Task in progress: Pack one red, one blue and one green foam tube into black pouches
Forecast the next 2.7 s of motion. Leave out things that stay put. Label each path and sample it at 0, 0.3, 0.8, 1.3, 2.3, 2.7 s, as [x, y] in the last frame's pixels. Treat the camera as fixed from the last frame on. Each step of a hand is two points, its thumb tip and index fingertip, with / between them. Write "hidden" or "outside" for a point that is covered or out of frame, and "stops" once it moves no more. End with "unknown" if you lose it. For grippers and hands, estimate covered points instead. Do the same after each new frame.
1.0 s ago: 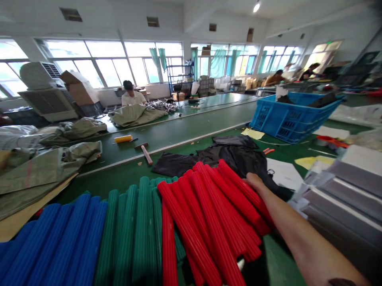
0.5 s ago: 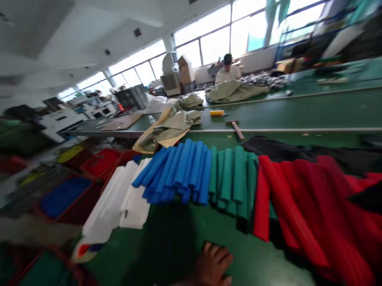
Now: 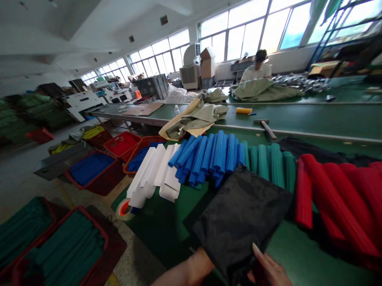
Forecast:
black drawstring pouch: [242, 221] [226, 224] [202, 238] [211, 242] [219, 226] [219, 226]
red foam tube: [304, 193] [304, 193] [304, 193] [304, 193] [325, 195] [300, 187]
left hand: [222, 227]/[228, 227] [185, 213]/[201, 219] [187, 209]/[187, 205] [245, 260]/[238, 250] [293, 193]/[281, 184] [286, 185]/[278, 193]
right hand: [252, 244]/[251, 256] [227, 256]/[231, 279] [268, 266]/[267, 276] [261, 263]/[257, 269] [337, 220]/[335, 229] [314, 207]/[303, 207]

